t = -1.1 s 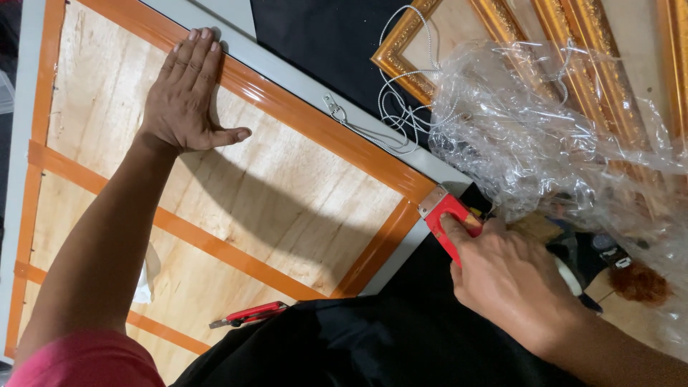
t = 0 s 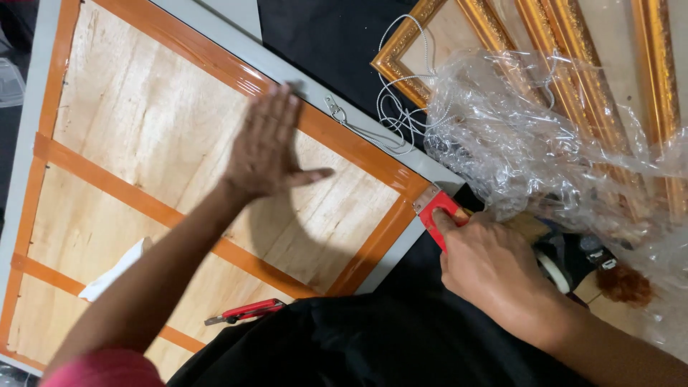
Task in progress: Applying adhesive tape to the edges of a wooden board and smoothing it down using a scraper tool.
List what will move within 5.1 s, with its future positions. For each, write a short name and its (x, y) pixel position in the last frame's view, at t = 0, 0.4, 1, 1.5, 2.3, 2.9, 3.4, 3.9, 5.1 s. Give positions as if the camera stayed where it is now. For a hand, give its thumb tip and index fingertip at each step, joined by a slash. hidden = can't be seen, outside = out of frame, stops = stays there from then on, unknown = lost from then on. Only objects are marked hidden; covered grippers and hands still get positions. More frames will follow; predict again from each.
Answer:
red tape dispenser with brown tape: (444, 218) (445, 222) (479, 244) (479, 244) (471, 234) (463, 221) (448, 230) (414, 203) (270, 195)
dark blue tape dispenser: (550, 256) (550, 256) (535, 248) (574, 314) hidden hidden (536, 315) stops
left hand: (330, 177)/(298, 90) (436, 255)/(435, 183) (430, 243)/(434, 183) (426, 250)/(436, 184) (425, 238)/(452, 204) (424, 242)/(440, 192) (423, 242)/(438, 191) (418, 206)/(416, 183) (368, 200)/(348, 163)
right hand: (446, 250)/(441, 211) (437, 254)/(432, 209) (525, 290)/(557, 243) (557, 287)/(583, 247) (467, 263)/(448, 223) (458, 252)/(447, 225) (437, 246)/(450, 232) (401, 250)/(375, 187) (414, 220)/(405, 205)

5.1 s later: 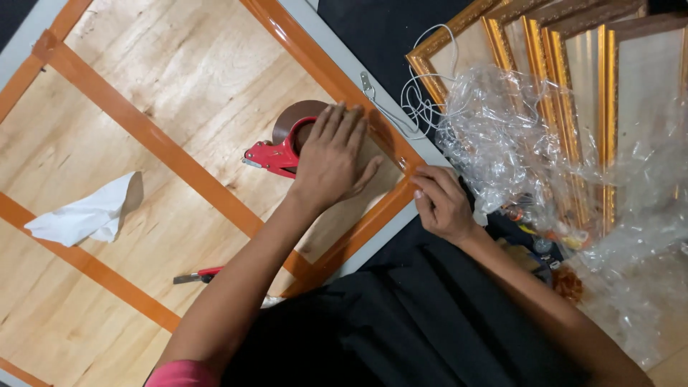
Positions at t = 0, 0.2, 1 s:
red tape dispenser with brown tape: (288, 145) (288, 145) (310, 147)
left hand: (383, 162)/(372, 126) (380, 108)/(355, 67) (315, 134)/(305, 93)
right hand: (418, 188)/(409, 176) (425, 130)/(420, 122) outside

